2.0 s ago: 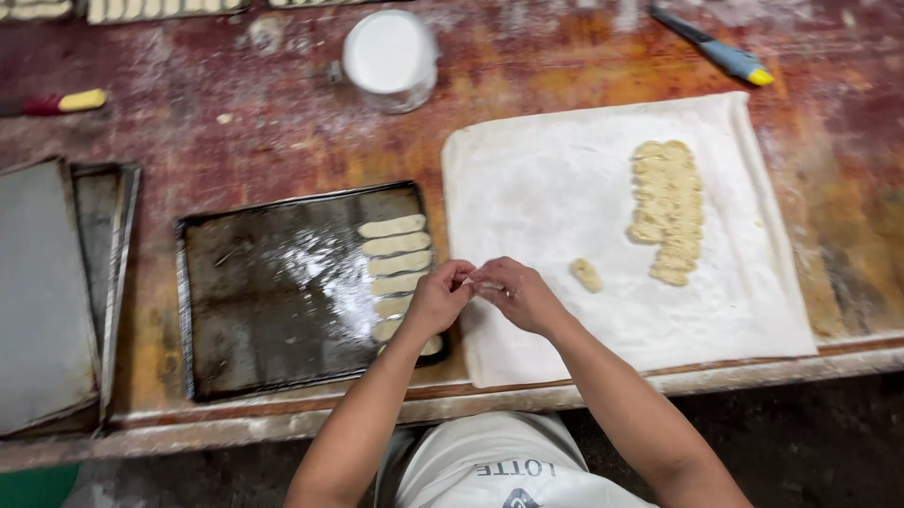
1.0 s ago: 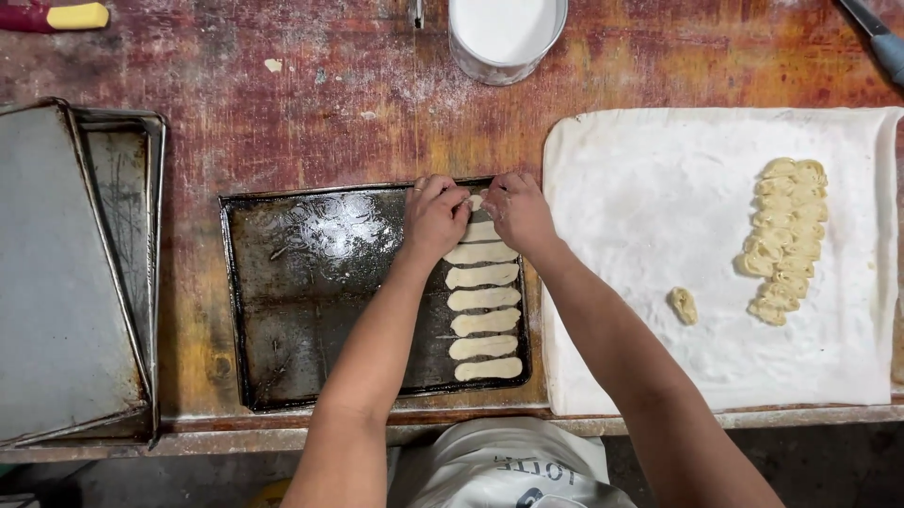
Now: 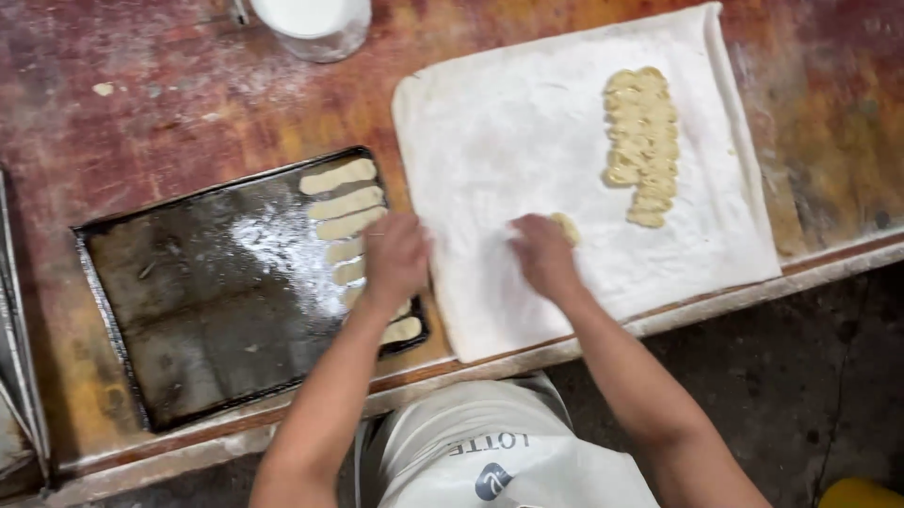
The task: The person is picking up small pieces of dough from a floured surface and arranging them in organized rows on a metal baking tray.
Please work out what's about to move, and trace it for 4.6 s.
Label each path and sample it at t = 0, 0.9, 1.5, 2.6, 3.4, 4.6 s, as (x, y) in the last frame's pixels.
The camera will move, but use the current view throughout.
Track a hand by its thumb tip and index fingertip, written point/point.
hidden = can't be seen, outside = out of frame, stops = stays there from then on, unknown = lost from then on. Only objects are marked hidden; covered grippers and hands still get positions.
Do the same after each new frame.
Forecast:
pale dough piece: (564, 229) (335, 334) (327, 356) (312, 374) stops
pale dough piece: hidden hidden hidden (642, 218) (511, 274) (302, 352)
left hand: (432, 240)/(427, 234) (332, 341)/(330, 323) (313, 367)/(312, 364) (584, 269)/(586, 258) (519, 283)/(515, 269) (308, 395)/(292, 350)
right hand: (513, 242)/(511, 223) (339, 348)/(335, 328) (333, 365)/(339, 356) (640, 242)/(639, 228) (522, 282)/(509, 262) (313, 388)/(301, 341)

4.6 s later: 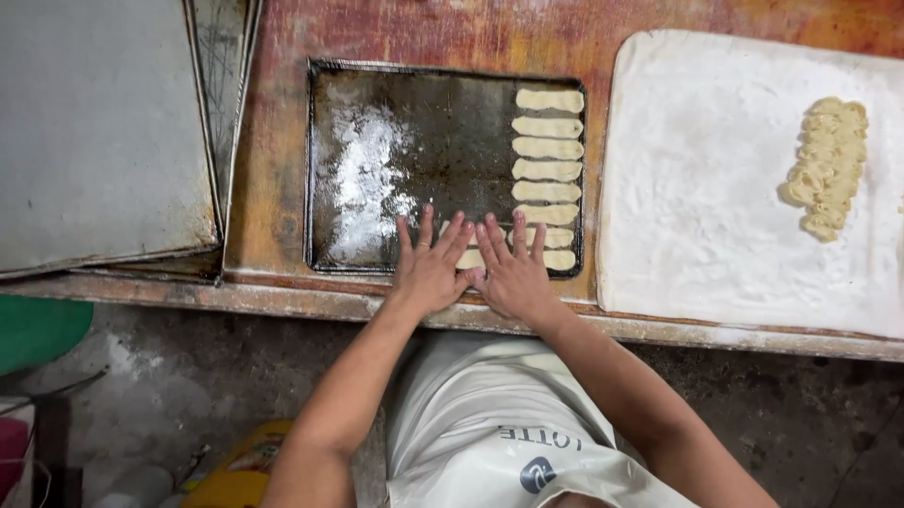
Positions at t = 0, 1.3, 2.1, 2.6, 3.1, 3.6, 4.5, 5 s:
pale dough piece: hidden (742, 233) (472, 214) stops
pale dough piece: hidden hidden hidden hidden hidden (783, 235) (471, 192) (467, 192)
left hand: (482, 272)/(468, 230) (751, 230)/(748, 228) (463, 215)/(466, 197) (479, 246)/(457, 205) (808, 234)/(818, 224) (780, 233)/(785, 227) (460, 193)/(464, 184) (472, 225)/(461, 186)
right hand: (475, 271)/(479, 225) (803, 235)/(813, 197) (478, 218)/(482, 204) (473, 258)/(484, 214) (828, 215)/(824, 198) (857, 207)/(853, 190) (483, 196)/(487, 186) (462, 233)/(477, 188)

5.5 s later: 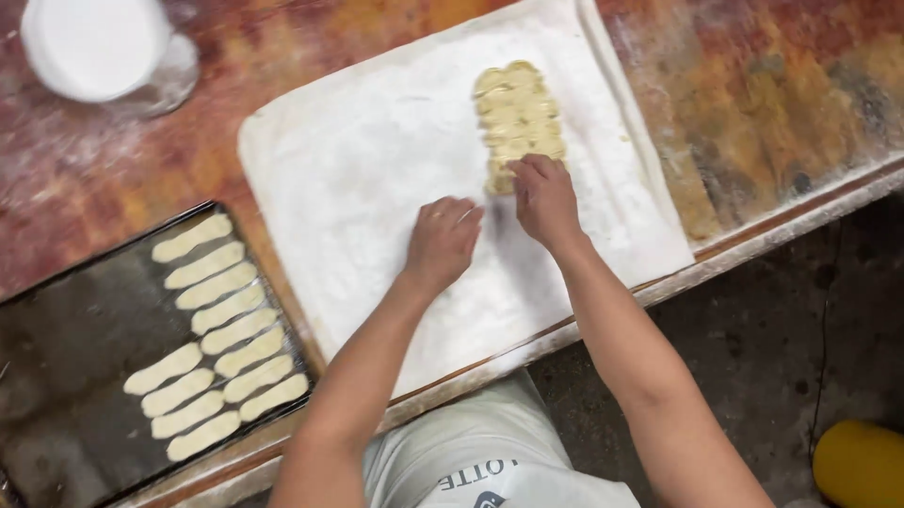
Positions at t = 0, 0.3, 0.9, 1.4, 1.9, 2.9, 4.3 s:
pale dough piece: (500, 183) (505, 187) (247, 311) (150, 345) stops
pale dough piece: hidden hidden hidden hidden hidden (495, 219) (130, 325)
left hand: (479, 226)/(483, 212) (501, 208)/(499, 209) (256, 314)/(249, 295) (136, 353)/(123, 327) (162, 374)/(143, 332) (494, 221)/(490, 221) (139, 366)/(116, 323)
right hand: (516, 182)/(510, 170) (521, 182)/(516, 180) (247, 316)/(248, 305) (154, 351)/(152, 323) (156, 395)/(167, 333) (544, 181)/(540, 176) (148, 367)/(148, 314)

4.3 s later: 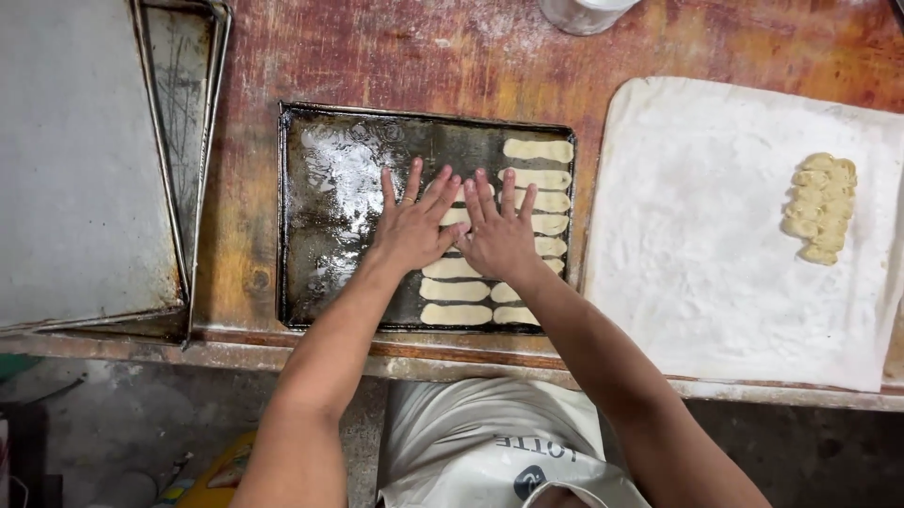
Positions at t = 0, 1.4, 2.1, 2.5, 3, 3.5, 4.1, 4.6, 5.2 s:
pale dough piece: hidden (753, 243) (463, 163) stops
pale dough piece: hidden hidden hidden hidden hidden hidden (686, 204) (463, 141) (460, 137)
left hand: (469, 227)/(458, 181) (750, 256)/(749, 238) (450, 166)/(454, 159) (466, 200)/(454, 156) (578, 199)/(582, 165) (789, 237)/(786, 232) (681, 212)/(678, 200) (457, 140)/(461, 133) (467, 166)/(457, 126)
right hand: (457, 230)/(469, 185) (768, 254)/(760, 231) (475, 165)/(478, 161) (455, 204)/(470, 158) (613, 242)/(629, 202) (813, 247)/(809, 241) (694, 217)/(698, 178) (471, 139)/(473, 135) (455, 170)/(473, 132)

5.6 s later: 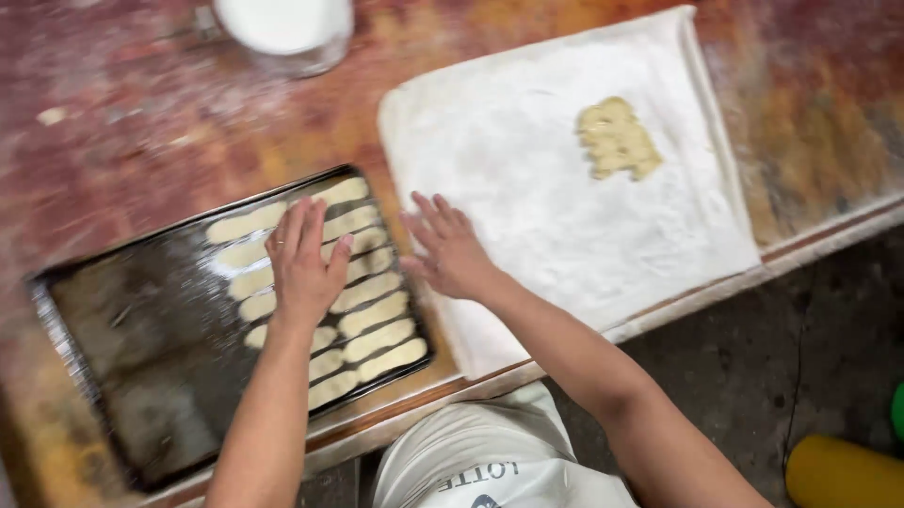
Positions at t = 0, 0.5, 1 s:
left hand: (348, 239)/(325, 203) (614, 177)/(613, 164) (538, 230)/(532, 218)
right hand: (402, 264)/(401, 214) (632, 174)/(627, 167) (582, 192)/(574, 173)

